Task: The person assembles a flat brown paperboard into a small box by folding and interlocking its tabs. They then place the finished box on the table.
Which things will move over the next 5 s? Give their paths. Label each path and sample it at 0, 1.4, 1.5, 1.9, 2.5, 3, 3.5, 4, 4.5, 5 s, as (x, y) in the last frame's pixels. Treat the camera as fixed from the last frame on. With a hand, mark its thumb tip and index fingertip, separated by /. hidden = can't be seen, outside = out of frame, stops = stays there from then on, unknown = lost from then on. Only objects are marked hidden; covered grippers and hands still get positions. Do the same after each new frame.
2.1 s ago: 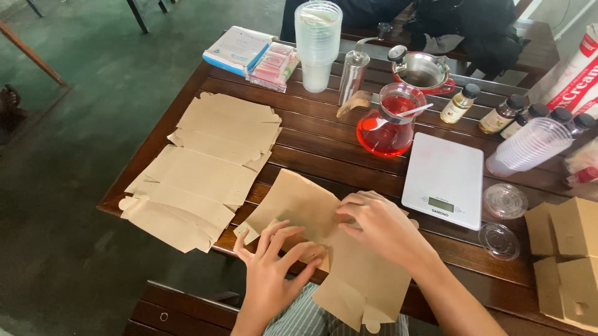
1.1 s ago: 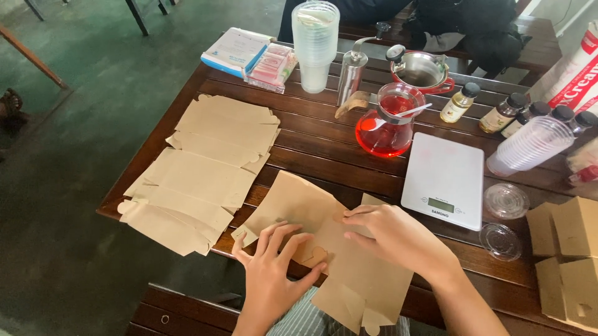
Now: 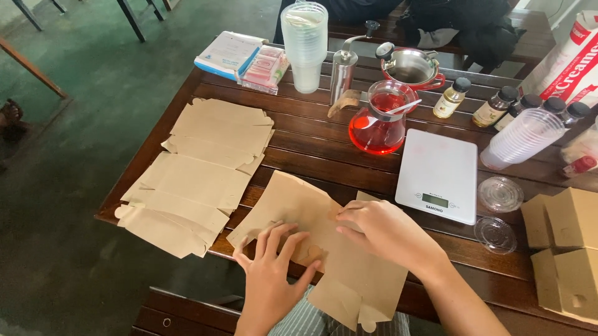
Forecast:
brown paperboard box blank: (329, 245) (321, 232) (317, 228) (289, 216) (285, 226) (283, 226) (283, 224) (284, 222) (286, 220) (283, 217)
left hand: (318, 260)/(307, 238) (296, 260)/(301, 259) (290, 264)/(295, 264) (282, 293)/(291, 289) (289, 261)/(288, 237) (292, 257)/(288, 245) (299, 284)/(295, 260) (297, 247)/(289, 249) (316, 244)/(289, 241) (340, 262)/(286, 233)
right hand: (338, 231)/(334, 221) (363, 196)/(366, 203) (358, 191)/(362, 196) (356, 186)/(360, 192) (316, 239)/(310, 201) (327, 248)/(321, 202) (342, 252)/(331, 205) stops

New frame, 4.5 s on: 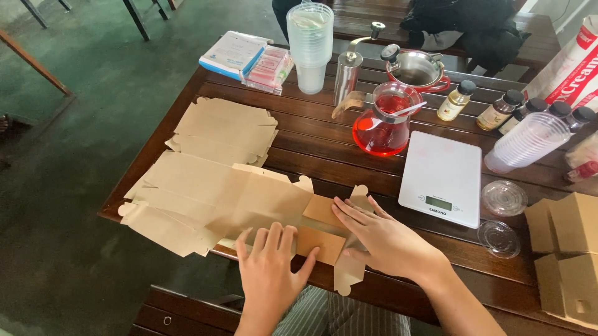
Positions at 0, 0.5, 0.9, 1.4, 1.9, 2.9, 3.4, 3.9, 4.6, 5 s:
left hand: (318, 245)/(291, 241) (341, 263)/(288, 233) (310, 246)/(289, 229) (304, 251)/(297, 236) (343, 297)/(342, 288) (337, 259)/(336, 255) (340, 258)/(336, 251) (359, 261)/(340, 235) (321, 250)/(331, 234) (346, 268)/(336, 238)
right hand: (345, 254)/(334, 206) (344, 255)/(333, 207) (346, 255)/(333, 207) (353, 252)/(338, 213) (360, 207)/(355, 179) (350, 219)/(353, 223) (360, 222)/(365, 223) (358, 220)/(366, 223) (359, 221)/(364, 223) (354, 210)/(356, 194)

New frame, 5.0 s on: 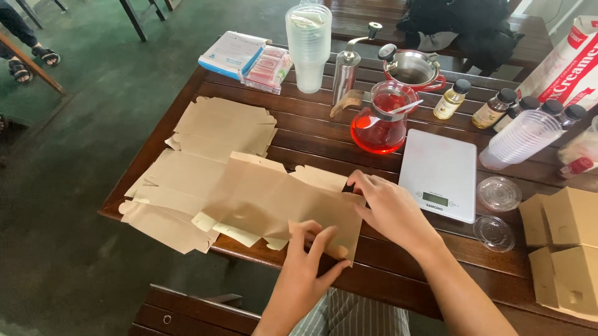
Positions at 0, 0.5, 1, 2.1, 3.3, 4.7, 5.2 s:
brown paperboard box blank: (285, 207) (290, 207) (294, 167) (288, 165) (307, 165) (304, 172) (299, 175)
left hand: (346, 262)/(336, 232) (330, 260)/(331, 252) (327, 181)/(333, 164) (334, 186)/(333, 174) (332, 192)/(331, 178) (334, 197)/(328, 177) (327, 197)/(297, 164)
right hand: (353, 205)/(355, 190) (349, 183)/(350, 184) (356, 188)/(350, 193) (348, 190)/(342, 172) (357, 184)/(365, 184) (353, 180)/(346, 179) (331, 209)/(346, 179)

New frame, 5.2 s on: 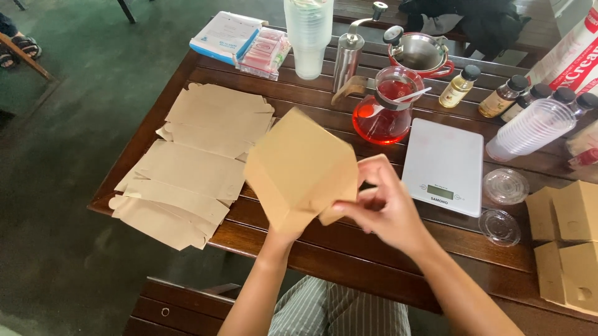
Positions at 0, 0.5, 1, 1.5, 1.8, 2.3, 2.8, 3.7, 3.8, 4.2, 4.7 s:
brown paperboard box blank: (301, 170) (336, 161) (333, 164) (324, 176) (318, 180) (311, 172) (312, 178) (306, 184) (307, 187) (322, 184) (307, 172)
left hand: (331, 193)/(299, 158) (348, 193)/(345, 173) (346, 195)/(341, 189) (334, 207)/(331, 195) (329, 199)/(339, 189) (328, 188)/(326, 170) (329, 183)/(325, 176) (325, 188)/(321, 178) (330, 199)/(324, 189) (366, 226)/(351, 185) (331, 188)/(310, 169)
right hand: (335, 207)/(352, 174) (350, 186)/(350, 173) (356, 180)/(351, 149) (359, 178)/(353, 146) (366, 173)/(346, 166) (361, 181)/(350, 194) (366, 179)/(351, 195) (351, 195)/(342, 169) (351, 197)/(345, 176) (364, 179)/(365, 170) (335, 215)/(349, 145)

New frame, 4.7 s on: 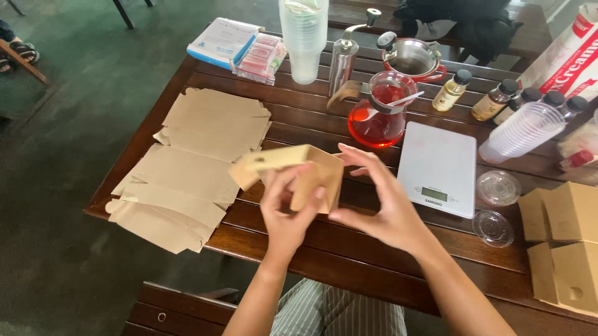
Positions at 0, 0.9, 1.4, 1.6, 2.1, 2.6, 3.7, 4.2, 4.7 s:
brown paperboard box blank: (301, 175) (310, 191) (312, 192) (311, 193) (320, 196) (317, 198) (339, 251) (344, 264) (344, 266)
left hand: (325, 191)/(304, 172) (362, 221)/(360, 195) (329, 211)/(321, 199) (325, 208)/(314, 216) (336, 212)/(319, 225) (334, 218)/(323, 223) (349, 255)/(350, 230) (343, 250)/(354, 232) (343, 251)/(342, 255)
right hand: (328, 217)/(342, 148) (351, 207)/(358, 172) (343, 205)/(356, 189) (342, 231)/(345, 191) (353, 202)/(364, 205) (350, 202)/(361, 203) (351, 225)/(346, 204) (356, 246)/(346, 249) (358, 230)/(355, 238)

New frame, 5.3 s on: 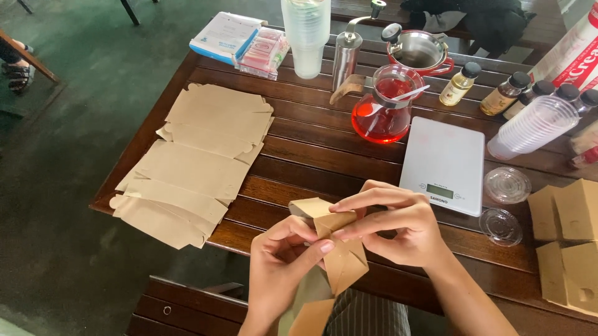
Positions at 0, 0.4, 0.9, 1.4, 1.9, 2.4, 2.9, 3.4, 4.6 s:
brown paperboard box blank: (330, 261) (324, 259) (324, 238) (341, 219) (337, 216) (307, 186) (304, 208) (305, 213) (295, 215)
left hand: (331, 243)/(317, 248) (338, 253)/(322, 254) (390, 290)/(381, 296) (348, 283)/(352, 291) (325, 278)/(333, 289) (288, 221)/(304, 219) (301, 200)/(308, 177) (324, 223)/(303, 220) (326, 224)/(312, 208)
right hand: (351, 226)/(337, 236) (347, 234)/(337, 229) (391, 214)/(367, 216) (380, 172)/(364, 154) (358, 184)/(355, 170) (360, 175)/(370, 159) (346, 193)/(347, 190) (333, 219)/(341, 220) (339, 214)/(338, 212)

